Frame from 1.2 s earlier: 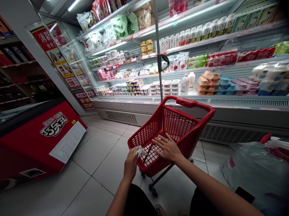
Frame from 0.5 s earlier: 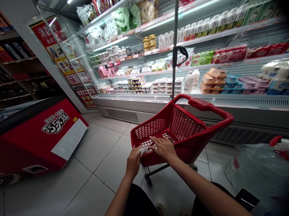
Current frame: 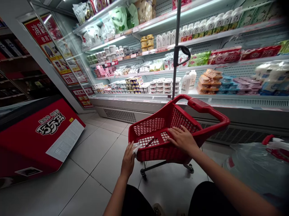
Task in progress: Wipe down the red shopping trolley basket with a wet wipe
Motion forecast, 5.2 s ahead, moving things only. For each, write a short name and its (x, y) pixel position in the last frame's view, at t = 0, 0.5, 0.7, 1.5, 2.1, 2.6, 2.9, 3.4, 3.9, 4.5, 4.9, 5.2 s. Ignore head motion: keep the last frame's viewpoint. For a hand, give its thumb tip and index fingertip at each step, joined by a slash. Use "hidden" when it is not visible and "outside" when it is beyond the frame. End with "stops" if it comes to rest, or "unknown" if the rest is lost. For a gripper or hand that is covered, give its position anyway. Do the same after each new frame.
red shopping trolley: (168, 135) (167, 133) (166, 133) (164, 134) (163, 134) (157, 134) (160, 134) (162, 133) (169, 131) stops
white wet wipe: (135, 148) (163, 139) (154, 144) (153, 144) (161, 143) (168, 135) (153, 140) (159, 141) (145, 143) (174, 140) (172, 139) (154, 144)
left hand: (134, 152)/(137, 146) (160, 147)/(164, 138) (149, 150)/(154, 141) (147, 150)/(154, 142) (155, 148)/(162, 140) (175, 142)/(176, 131) (149, 147)/(155, 139) (154, 146)/(159, 137) (139, 151)/(145, 141) (170, 145)/(175, 138) (165, 144)/(171, 134) (148, 148)/(154, 139)
right hand: (167, 137)/(167, 129) (165, 136)/(164, 131) (164, 137)/(162, 130) (173, 130)/(170, 120) (182, 128)/(179, 119) (171, 129)/(168, 119) (174, 129)/(173, 117) (172, 129)/(168, 122) (179, 127)/(177, 119) (181, 128)/(177, 122) (177, 129)/(173, 123) (177, 128)/(173, 121)

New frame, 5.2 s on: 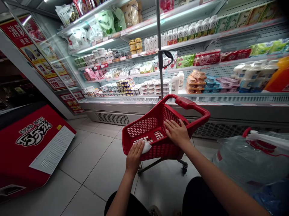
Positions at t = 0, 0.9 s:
left hand: (140, 151)/(146, 141) (133, 157)/(140, 145)
right hand: (167, 129)/(163, 122) (155, 148)/(152, 134)

